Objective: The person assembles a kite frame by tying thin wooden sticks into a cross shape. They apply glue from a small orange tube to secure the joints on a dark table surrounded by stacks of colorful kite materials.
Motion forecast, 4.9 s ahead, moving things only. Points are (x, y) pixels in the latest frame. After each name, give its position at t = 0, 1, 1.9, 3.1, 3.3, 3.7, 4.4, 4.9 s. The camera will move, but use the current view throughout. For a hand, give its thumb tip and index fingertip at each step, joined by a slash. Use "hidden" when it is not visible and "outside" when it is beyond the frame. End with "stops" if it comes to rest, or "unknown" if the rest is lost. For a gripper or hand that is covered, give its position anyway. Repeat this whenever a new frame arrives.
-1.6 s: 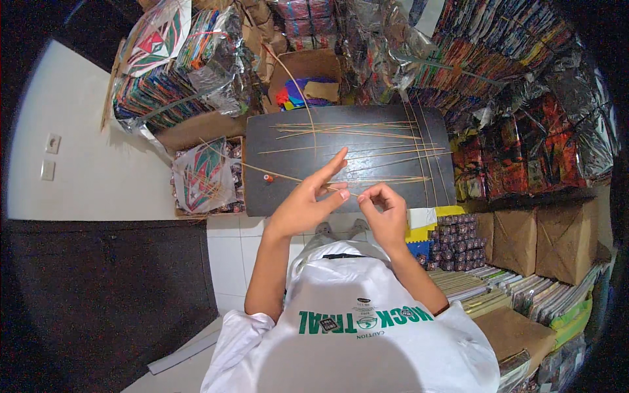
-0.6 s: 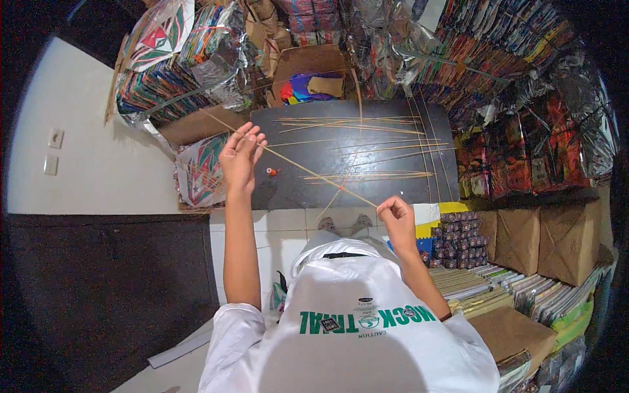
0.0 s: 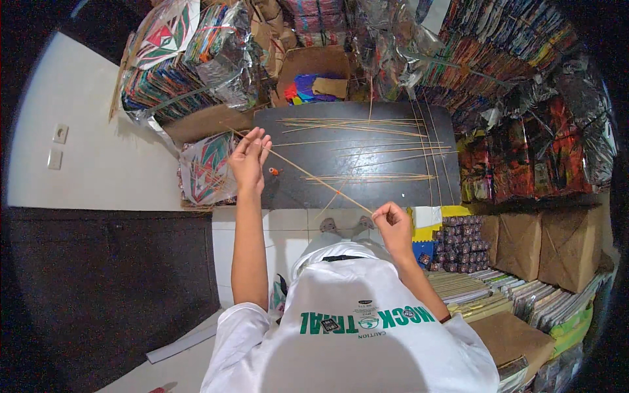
bowed bamboo kite frame: (336, 192) (360, 183) (280, 169) (207, 178) (207, 178) (210, 181) hidden hidden
left hand: (257, 139)/(255, 129) (263, 137)/(279, 144) (236, 211)/(239, 205) (213, 182)/(218, 181) (214, 184)/(220, 183) (217, 192)/(227, 191) (244, 196)/(241, 192) (274, 178)/(270, 166)
right hand: (374, 215)/(374, 218) (397, 201)/(396, 203) (310, 181)/(310, 183) (219, 179)/(218, 181) (218, 182)/(218, 184) (225, 187)/(228, 185) (339, 185)/(337, 181) (391, 194)/(387, 189)

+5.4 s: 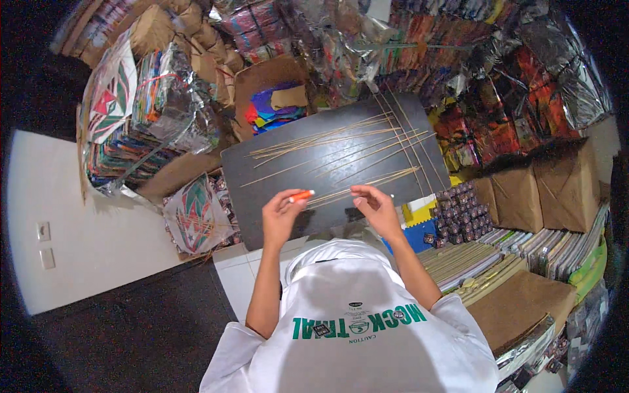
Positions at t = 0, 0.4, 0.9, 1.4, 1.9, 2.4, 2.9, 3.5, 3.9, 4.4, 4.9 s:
small orange thread spool tube: (301, 196) (295, 218) (269, 227) (255, 249) (359, 248) (258, 267) (316, 256) (287, 263) (258, 267) (321, 268) (284, 272)
left hand: (302, 202)/(298, 190) (303, 223)/(300, 208) (276, 235)/(275, 221) (260, 252)/(258, 241) (352, 249)/(353, 235) (259, 267)/(253, 255) (313, 257)/(314, 243) (288, 264)/(287, 250) (263, 267)/(259, 253) (321, 267)/(321, 252) (288, 269)/(285, 256)
right hand: (357, 202)/(353, 188) (314, 219)/(307, 207) (334, 211)/(335, 210) (422, 213)/(423, 213) (380, 223)/(366, 217) (425, 199)/(419, 204) (352, 230)/(340, 221) (380, 222)/(376, 225) (383, 229)/(379, 222) (339, 260)/(329, 254) (379, 235)/(374, 230)

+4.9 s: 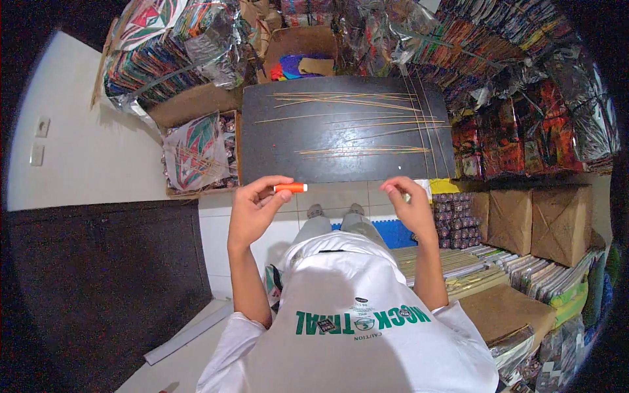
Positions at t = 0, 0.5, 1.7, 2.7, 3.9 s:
small orange thread spool tube: (290, 188) (328, 199) (328, 197) (322, 175) (274, 145)
left hand: (290, 194)/(291, 180) (333, 205)/(336, 192) (333, 203)/(337, 184) (327, 175)/(322, 175) (271, 141)/(280, 143)
right hand: (387, 188)/(382, 183) (341, 200)/(332, 189) (337, 199)/(335, 182) (334, 184)/(331, 182) (358, 151)/(379, 165)

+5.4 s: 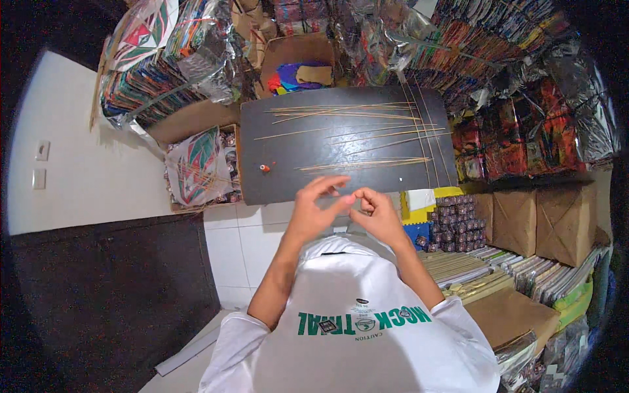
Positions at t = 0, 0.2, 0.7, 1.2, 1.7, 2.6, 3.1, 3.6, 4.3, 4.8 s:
left hand: (338, 195)/(340, 177) (352, 211)/(364, 196) (346, 215)/(348, 208) (243, 220)/(241, 219) (306, 208)/(306, 193) (359, 218)/(361, 203) (259, 196)/(270, 197) (350, 221)/(348, 194) (346, 219)/(355, 221) (347, 226)/(357, 227)
right hand: (349, 211)/(356, 204) (349, 223)/(349, 212) (348, 231)/(340, 220) (396, 204)/(394, 204) (369, 212)/(370, 212) (359, 218)/(357, 213) (372, 213)/(368, 210) (355, 222)/(351, 219) (361, 214)/(359, 197) (342, 213)/(343, 201)

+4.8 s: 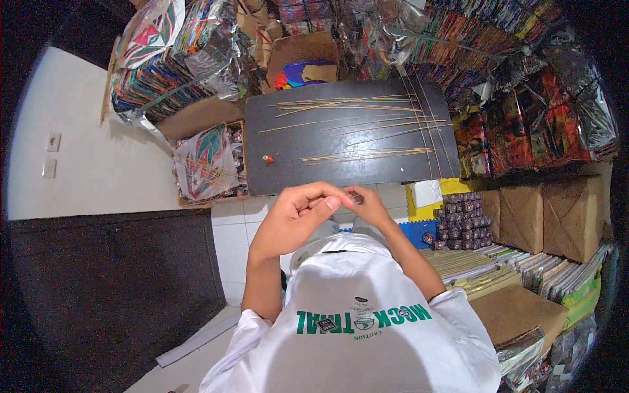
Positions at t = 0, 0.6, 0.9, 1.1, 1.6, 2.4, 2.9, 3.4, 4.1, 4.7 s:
left hand: (338, 201)/(349, 204) (342, 202)/(353, 205) (329, 198)/(339, 201) (264, 178)/(276, 179) (243, 174)/(256, 174) (330, 190)/(332, 191) (341, 193)/(341, 195) (345, 195)/(345, 194) stops
right hand: (343, 203)/(345, 191) (347, 201)/(346, 197) (348, 201)/(350, 199) (361, 201)/(362, 201) (394, 212)/(395, 205) (370, 190)/(366, 190) (364, 192)/(356, 180) (350, 195)/(348, 187) (355, 198)/(355, 193) (356, 198)/(358, 193)

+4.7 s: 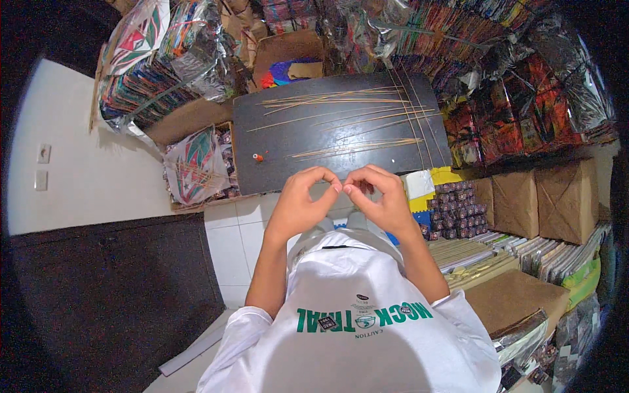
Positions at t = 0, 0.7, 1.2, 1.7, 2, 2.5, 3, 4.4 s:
crossed bamboo stick kite frame: hidden (385, 130) (385, 130) (392, 129) (394, 126) (404, 111) (391, 108) (328, 160)
left hand: (338, 188)/(336, 186) (364, 177)/(361, 175) (370, 139)/(368, 136) (371, 131)/(369, 130) (375, 130)/(373, 129) (378, 131)/(377, 131) (361, 162)/(362, 161) (308, 161)/(309, 147)
right hand: (349, 190)/(350, 184) (372, 181)/(373, 176) (403, 183)/(403, 182) (418, 182)/(419, 181) (418, 180)/(419, 179) (409, 177)/(409, 176) (389, 175)/(389, 174) (328, 175)/(325, 161)

